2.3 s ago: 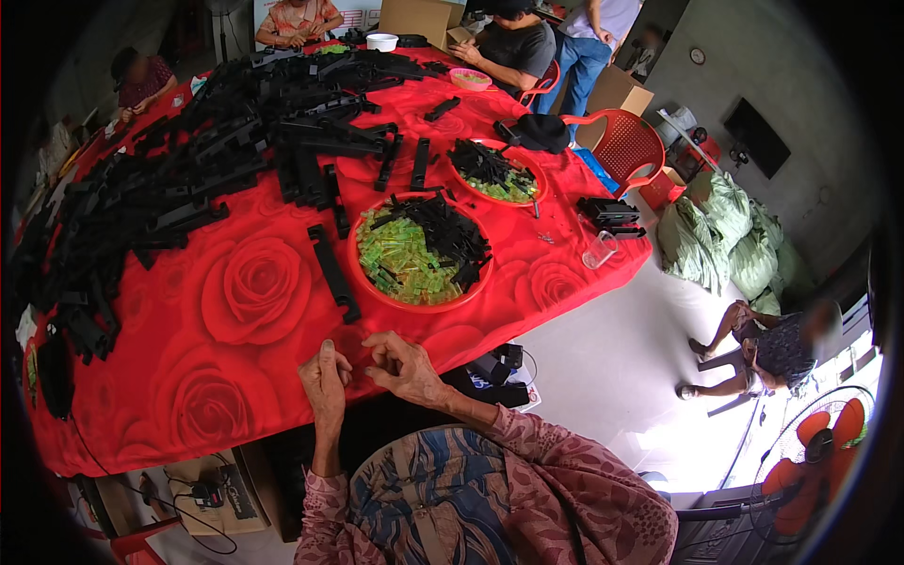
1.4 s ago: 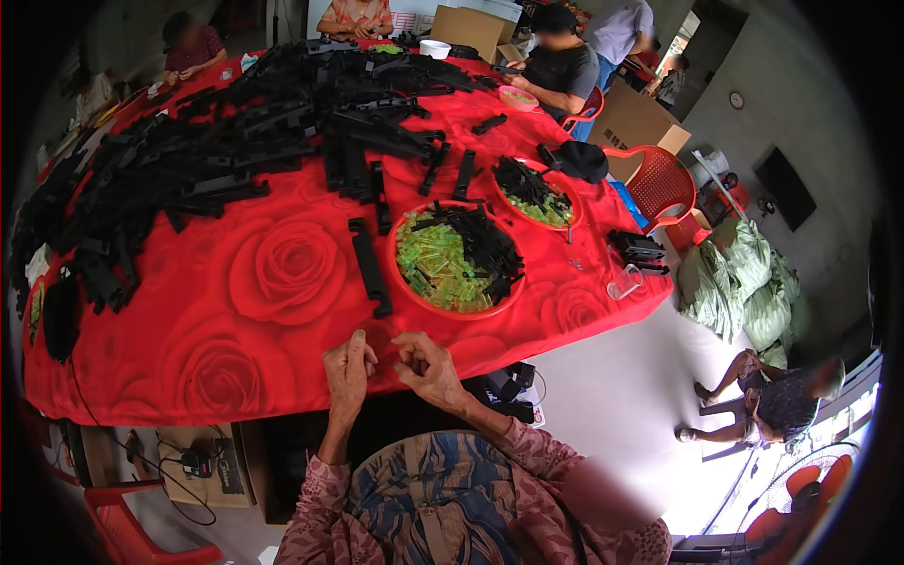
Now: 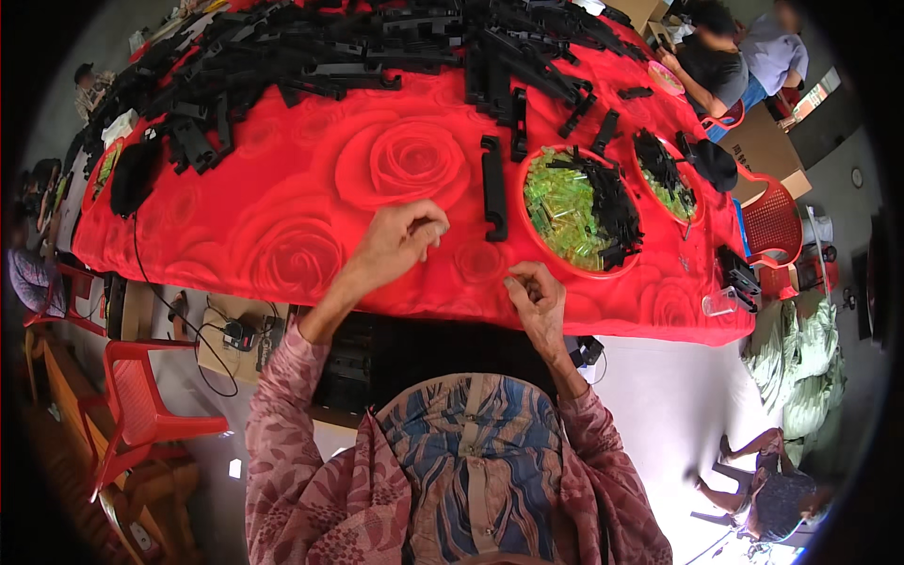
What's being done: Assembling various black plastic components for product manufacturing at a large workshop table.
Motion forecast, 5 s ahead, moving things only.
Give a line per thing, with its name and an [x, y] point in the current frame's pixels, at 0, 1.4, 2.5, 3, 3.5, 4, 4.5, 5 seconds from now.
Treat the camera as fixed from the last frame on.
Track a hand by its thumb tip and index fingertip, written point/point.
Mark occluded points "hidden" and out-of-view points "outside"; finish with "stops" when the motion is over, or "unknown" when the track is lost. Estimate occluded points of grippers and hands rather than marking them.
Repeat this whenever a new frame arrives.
long black plastic frame: [493, 188] [485, 188] [459, 221] [461, 225] [454, 242] [447, 248] [452, 243] [466, 236]
left hand: [439, 228]/[443, 229] [501, 189]/[500, 160] [449, 197]/[489, 203] [442, 203]/[466, 201] [437, 221]/[466, 219] [433, 240]/[454, 229] [437, 233]/[457, 226] [444, 231]/[462, 228]
right hand: [509, 281]/[513, 273] [505, 283]/[508, 281] [506, 285]/[508, 283] [508, 286]/[512, 283] [512, 290]/[516, 284] [548, 213]/[534, 183] [545, 212]/[535, 189] [558, 216]/[553, 200]

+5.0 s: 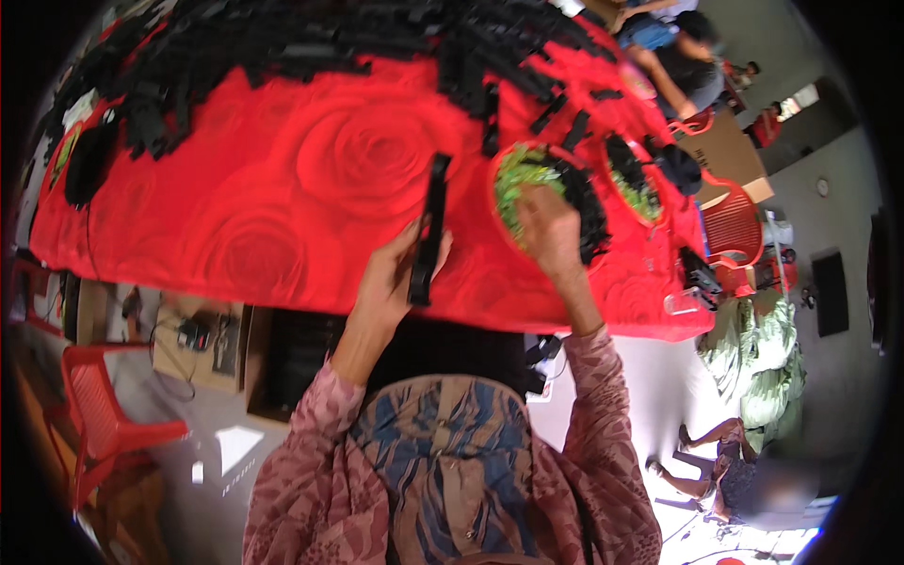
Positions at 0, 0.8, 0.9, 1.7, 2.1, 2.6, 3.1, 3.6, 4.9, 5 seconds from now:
long black plastic frame: [431, 229] [449, 225] [449, 224] [450, 232] [452, 228] [449, 234] [451, 227] [450, 228] [452, 229] [445, 226]
small yellow-green vial: hidden [476, 234] [474, 230] hidden hidden hidden [450, 228] [449, 229] [448, 229] [441, 226]
left hand: [409, 224]/[428, 221] [425, 249]/[443, 235] [424, 246]/[443, 232] [426, 255]/[439, 241] [428, 251]/[440, 235] [426, 256]/[438, 240] [427, 249]/[446, 237] [421, 250]/[438, 236] [431, 250]/[446, 232] [429, 249]/[444, 232]
right hand: [526, 210]/[522, 195] [490, 232]/[493, 216] [488, 229]/[493, 214] [459, 241]/[466, 233] [458, 238]/[463, 229] [462, 244]/[462, 229] [468, 234]/[462, 215] [465, 231]/[462, 213] [455, 248]/[477, 207] [450, 256]/[468, 218]

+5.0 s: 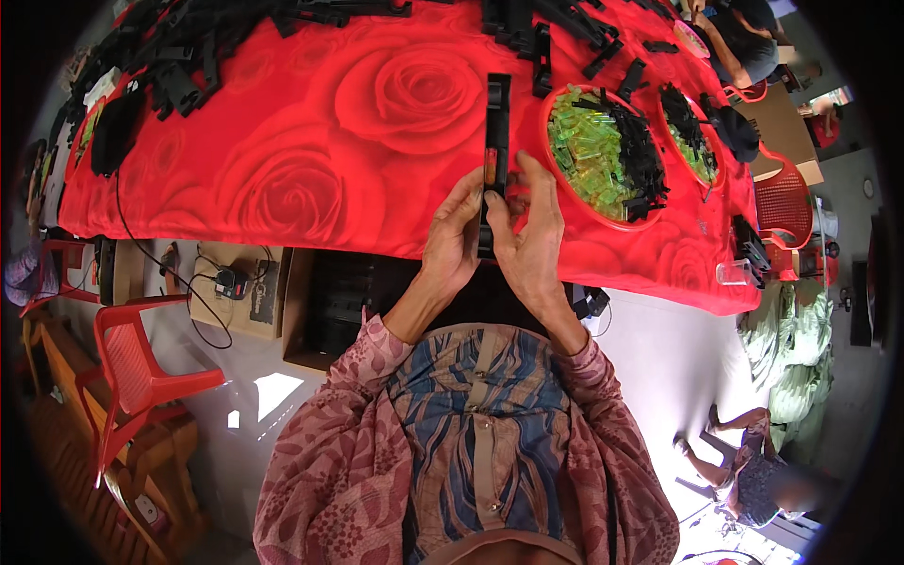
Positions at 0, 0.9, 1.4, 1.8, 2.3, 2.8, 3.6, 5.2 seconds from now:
long black plastic frame: [494, 165] [496, 175] [498, 184] [493, 182] [488, 180] [492, 180] [476, 184] [467, 192]
small yellow-green vial: [490, 165] [498, 195] hidden hidden hidden hidden [492, 194] [480, 206]
left hand: [477, 190]/[494, 172] [481, 194]/[485, 171] [490, 206]/[489, 176] [490, 207]/[487, 185] [490, 194]/[484, 173] [494, 200]/[487, 181] [470, 187]/[466, 161] [469, 219]/[485, 196]
right hand: [499, 197]/[520, 158] [511, 212]/[512, 187] [512, 209]/[516, 190] [508, 207]/[517, 196] [517, 215]/[520, 190] [518, 214]/[526, 199] [519, 226]/[534, 194] [491, 247]/[486, 206]

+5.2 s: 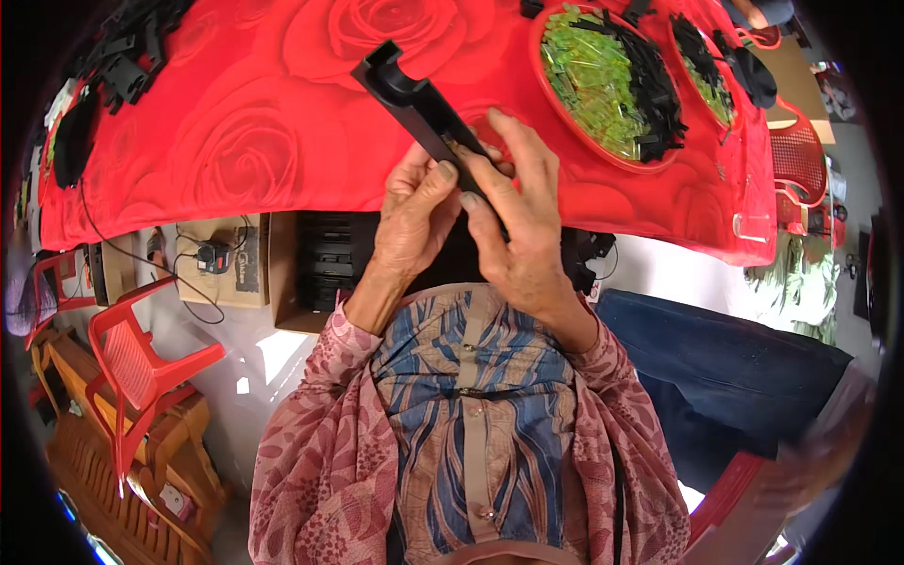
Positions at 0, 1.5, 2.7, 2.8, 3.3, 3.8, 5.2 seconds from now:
long black plastic frame: [441, 131] [459, 146] [469, 148] [472, 152] [464, 155] [470, 159] [472, 218]
small yellow-green vial: [459, 147] [463, 142] [474, 142] [476, 147] [468, 152] [473, 157] [477, 213]
small black plastic strip: hidden hidden [533, 161] [524, 170] [525, 178] [528, 191] hidden
left hand: [444, 165]/[466, 134] [436, 138]/[478, 129] [495, 155]/[493, 140] [502, 165]/[498, 148] [497, 176]/[488, 150] [507, 185]/[493, 161] [445, 211]/[475, 218]
right hand: [476, 197]/[466, 147] [609, 62]/[591, 30] [552, 158]/[549, 127] [541, 167]/[540, 135] [545, 176]/[549, 165] [541, 196]/[550, 194] [494, 214]/[502, 212]

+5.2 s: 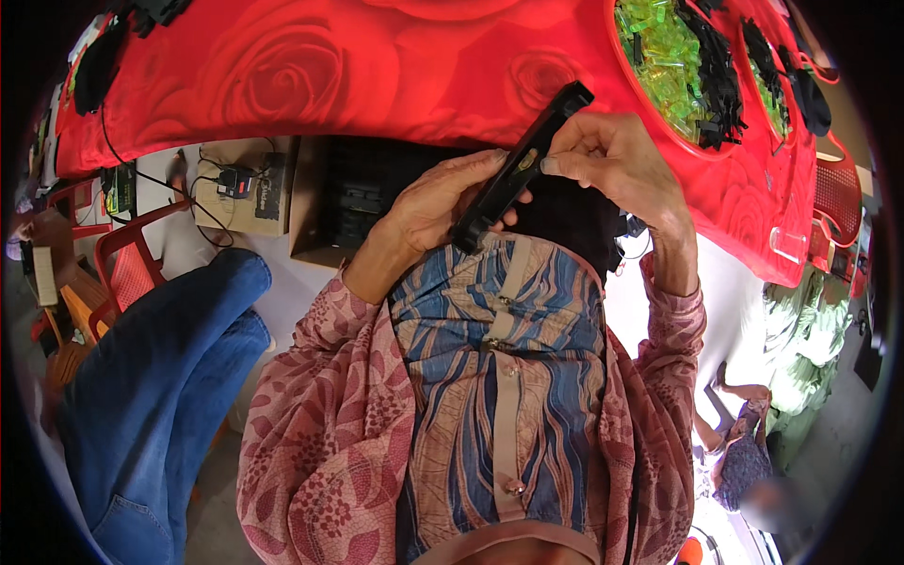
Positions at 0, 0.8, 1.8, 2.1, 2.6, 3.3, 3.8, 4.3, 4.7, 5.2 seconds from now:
long black plastic frame: [521, 165] [520, 167] [513, 150] [467, 110] [449, 91] [489, 141] [518, 146] stops
small yellow-green vial: [527, 161] hidden [517, 151] [473, 108] [453, 91] [493, 140] [522, 142] hidden hidden hidden
small black plastic strip: hidden [528, 169] [551, 140] [544, 128] [525, 148] [526, 141] [528, 149] [522, 155] [522, 151] [523, 147]
left hand: [494, 153]/[523, 166] [498, 153]/[519, 174] [485, 133]/[525, 163] [480, 129]/[502, 123] [480, 138]/[487, 111] [459, 119]/[515, 152] [499, 130]/[529, 169] [500, 132]/[527, 168] [496, 131]/[523, 167] [515, 159]/[523, 173]
right hand: [550, 163]/[557, 164] [561, 160]/[563, 155] [581, 130]/[582, 135] [577, 137]/[586, 127] [549, 172]/[563, 172] [560, 132]/[565, 130] [543, 139]/[550, 143] [542, 136]/[550, 141] [543, 133]/[549, 138] [549, 131]/[547, 134]

